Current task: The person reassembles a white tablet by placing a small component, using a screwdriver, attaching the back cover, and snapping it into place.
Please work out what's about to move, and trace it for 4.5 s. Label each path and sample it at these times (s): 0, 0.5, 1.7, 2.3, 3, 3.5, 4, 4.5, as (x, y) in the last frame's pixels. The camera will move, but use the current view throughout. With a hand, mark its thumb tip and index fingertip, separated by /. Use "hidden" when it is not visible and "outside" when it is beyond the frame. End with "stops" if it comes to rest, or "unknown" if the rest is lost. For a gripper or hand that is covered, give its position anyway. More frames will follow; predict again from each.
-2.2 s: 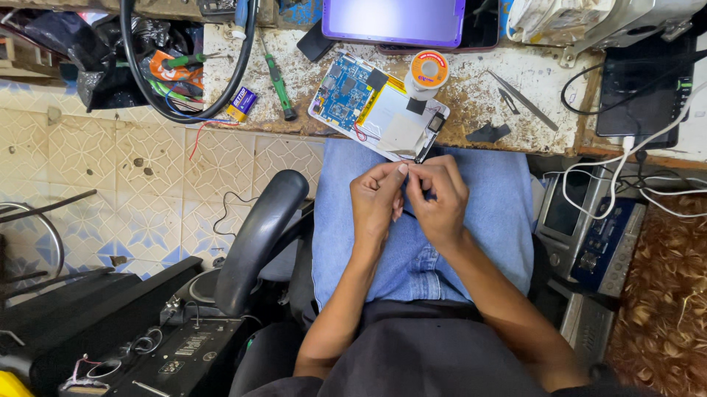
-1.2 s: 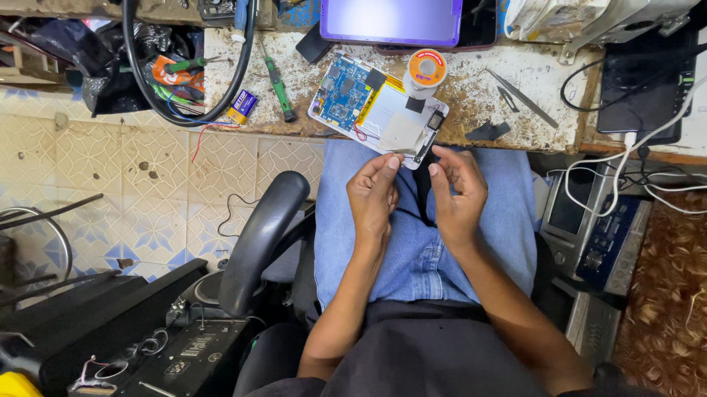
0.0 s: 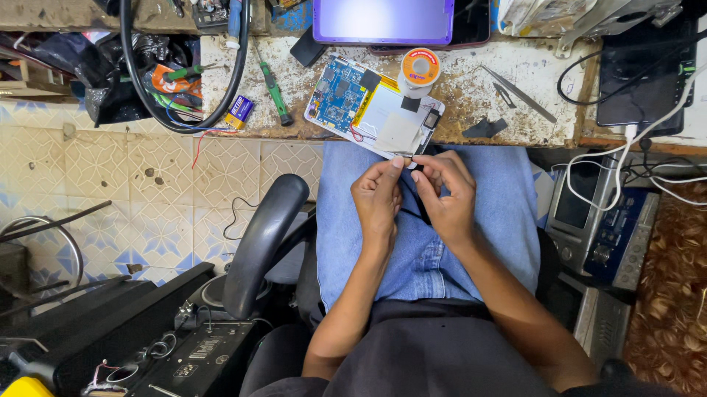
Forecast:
left hand: (400, 159)/(407, 163) (406, 160)/(408, 159) (412, 167)/(414, 156) (414, 167)/(417, 157) (408, 165)/(416, 175) stops
right hand: (416, 169)/(414, 156) (415, 168)/(414, 162) (425, 154)/(414, 154) stops

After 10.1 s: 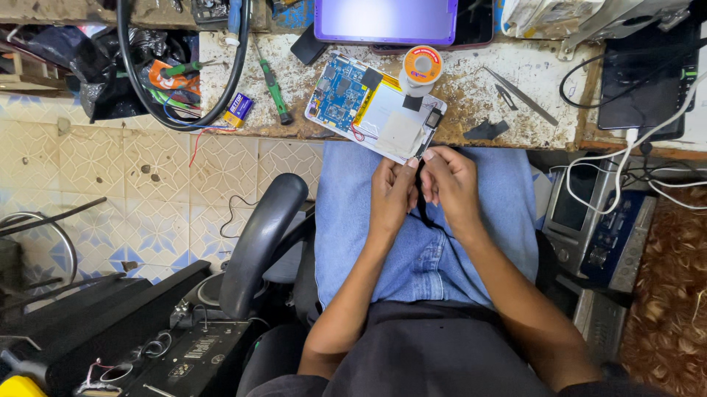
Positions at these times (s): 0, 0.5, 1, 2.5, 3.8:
white tablet with open back: (376, 108) (377, 109) (376, 110) (370, 121) (413, 206)
solder spool with orange label: (420, 71) (420, 71) (420, 71) (465, 88) (480, 99)
left hand: (416, 158)/(414, 168) (415, 161)/(415, 169) (399, 155)/(411, 180) (400, 156)/(402, 178) (411, 201)/(400, 157)
right hand: (427, 155)/(417, 161) (423, 153)/(415, 160) (431, 151)/(420, 159) (466, 103)/(459, 63) (429, 245)/(433, 217)

